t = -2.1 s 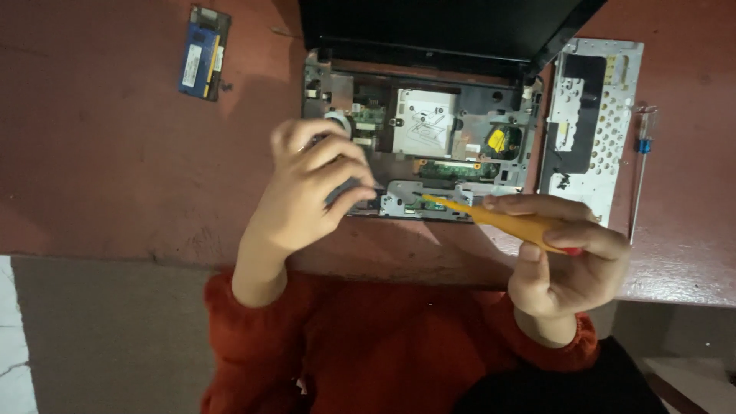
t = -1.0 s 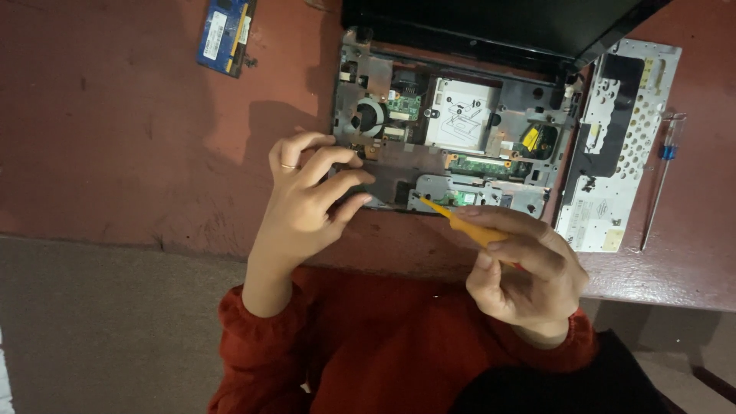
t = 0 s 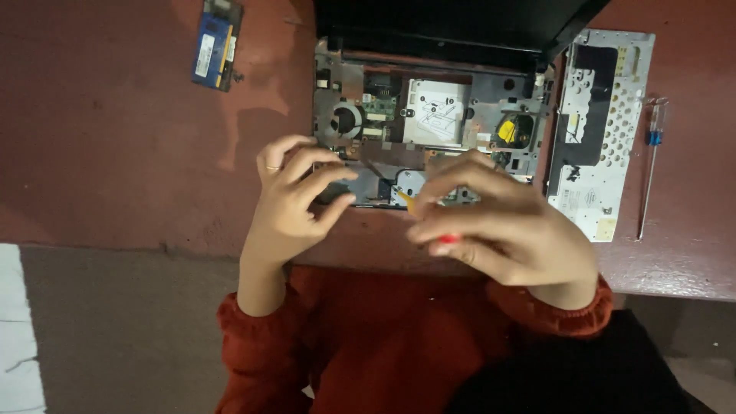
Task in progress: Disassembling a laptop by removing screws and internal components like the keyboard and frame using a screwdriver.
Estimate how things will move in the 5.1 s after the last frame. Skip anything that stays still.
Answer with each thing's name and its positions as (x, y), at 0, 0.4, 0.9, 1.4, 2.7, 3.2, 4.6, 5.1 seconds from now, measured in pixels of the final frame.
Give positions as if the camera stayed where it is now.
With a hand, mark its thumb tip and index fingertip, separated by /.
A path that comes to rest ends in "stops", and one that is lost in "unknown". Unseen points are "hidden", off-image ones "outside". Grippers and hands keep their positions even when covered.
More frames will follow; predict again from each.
yellow screwdriver with red cap: (419, 212) (425, 212) (432, 201) (427, 198) (425, 192) (430, 204) (460, 236) (478, 249)
left hand: (352, 190)/(349, 178) (394, 216)/(423, 188) (429, 214)/(443, 199) (421, 217)/(448, 182) (420, 224)/(434, 187) (436, 228)/(445, 194) (398, 205)/(394, 189) (402, 212)/(395, 209)
right hand: (436, 249)/(418, 238) (435, 261)/(429, 242) (446, 236)/(435, 218) (448, 231)/(441, 218) (430, 217)/(440, 179) (419, 220)/(452, 172) (453, 238)/(470, 250) (475, 249)/(506, 261)

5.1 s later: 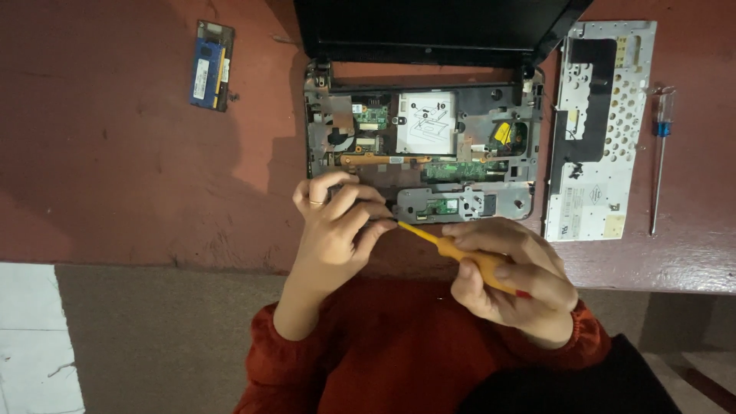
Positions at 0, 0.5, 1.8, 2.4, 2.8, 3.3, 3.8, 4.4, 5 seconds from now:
yellow screwdriver with red cap: (466, 256) (645, 221) (546, 177) stops
small silver metal bracket: (446, 205) (446, 205) (446, 205) (458, 204) (453, 228) (367, 215) (268, 84) (241, 52) (237, 47)
left hand: (395, 219)/(389, 216) (352, 206)/(352, 210) (413, 224)/(398, 195) (404, 220)/(398, 206) (405, 238)/(389, 241) (369, 233)/(374, 223) (267, 133)/(257, 92) (275, 130)/(286, 112) (282, 127)/(274, 90)
right hand: (462, 257)/(490, 270) (701, 192)/(684, 182) (464, 226)/(486, 186) (468, 220)/(477, 204) (473, 241)/(483, 236) (405, 260)/(416, 247) (467, 147)/(458, 158) (460, 151)/(457, 159) (460, 151)/(457, 160)

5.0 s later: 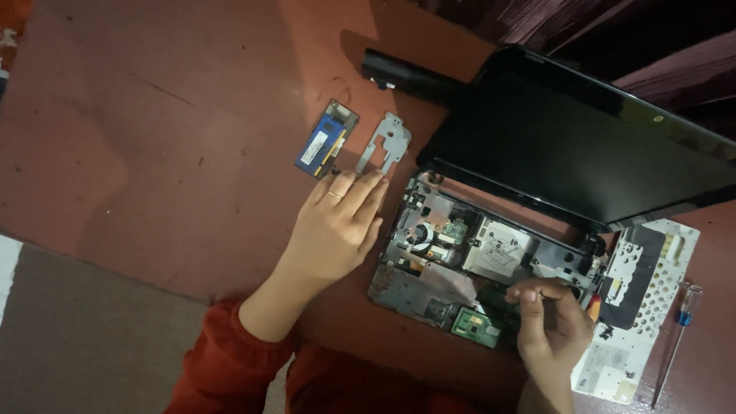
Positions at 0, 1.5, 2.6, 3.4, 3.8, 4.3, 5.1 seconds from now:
gray laptop top frame with green touchpad board: (484, 270) (486, 272) (515, 281) outside outside outside (728, 342)
left hand: (379, 214)/(387, 181) (309, 188)/(318, 135) (354, 192)/(369, 173) (393, 209)/(378, 175) (417, 199)/(401, 162) (411, 199)/(392, 167) (424, 201)/(411, 172)
right hand: (531, 290)/(522, 293) (453, 346)/(472, 280) (473, 359)/(495, 317) outside (694, 362)/outside (685, 346)/(726, 339) (663, 350)/(681, 346)

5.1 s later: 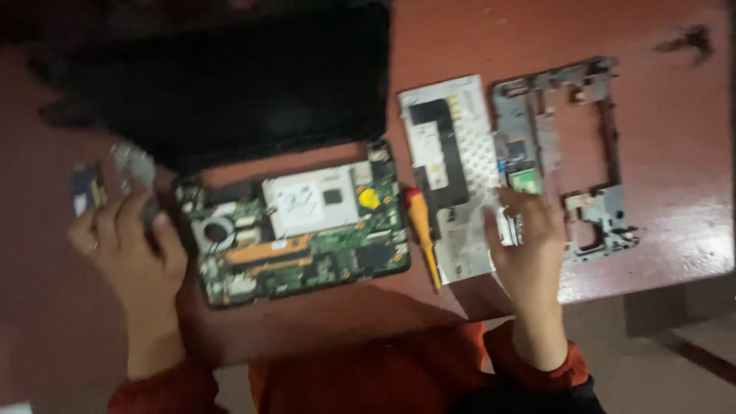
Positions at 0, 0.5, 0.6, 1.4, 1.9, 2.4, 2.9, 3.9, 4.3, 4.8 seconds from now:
yellow screwdriver with red cap: (423, 232) (423, 232) (418, 223) (407, 133) (383, 155) (361, 162) (363, 166) (317, 177) (326, 178) (342, 171)
left hand: (155, 216)/(143, 195) (196, 207)/(195, 189) (222, 202)/(226, 187) (333, 231)/(333, 186) (335, 231)/(334, 186) (335, 231)/(333, 186) (335, 233)/(333, 186) (336, 234)/(332, 185) (334, 231)/(332, 187) (329, 174)/(344, 134)
right hand: (488, 209)/(497, 196) (410, 232)/(416, 198) (419, 234)/(430, 188) (405, 145)/(453, 73) (397, 157)/(409, 141) (374, 166)/(382, 153) (371, 169)/(385, 155) (315, 192)/(325, 165) (331, 200)/(336, 165) (346, 182)/(340, 162)

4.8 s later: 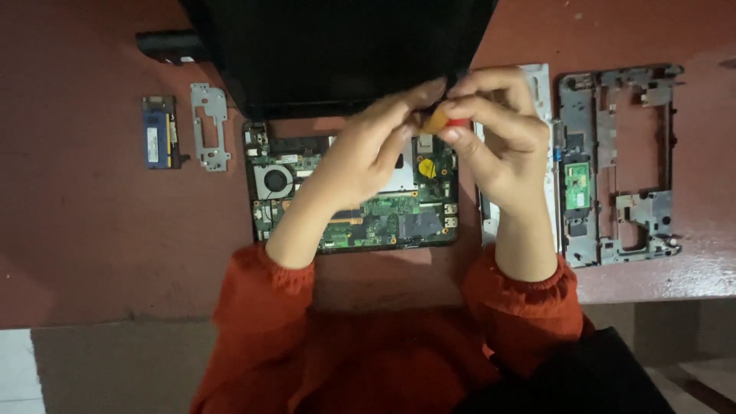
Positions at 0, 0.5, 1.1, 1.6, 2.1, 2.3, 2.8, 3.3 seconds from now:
yellow screwdriver with red cap: (437, 122) (427, 124) (433, 122) (441, 123) (434, 122) (432, 119) (453, 111) (460, 132)
left hand: (416, 128)/(436, 92) (440, 141)/(445, 114) (445, 136)/(440, 112) (436, 137)/(448, 118) (444, 142)/(436, 119) (440, 148)/(440, 117) (418, 158)/(414, 123) (408, 150)/(411, 133)
right hand: (444, 130)/(445, 109) (436, 136)/(437, 97) (449, 126)/(447, 96) (450, 130)/(449, 108) (446, 125)/(433, 90) (441, 122)/(447, 93) (469, 117)/(471, 70) (479, 132)/(468, 120)

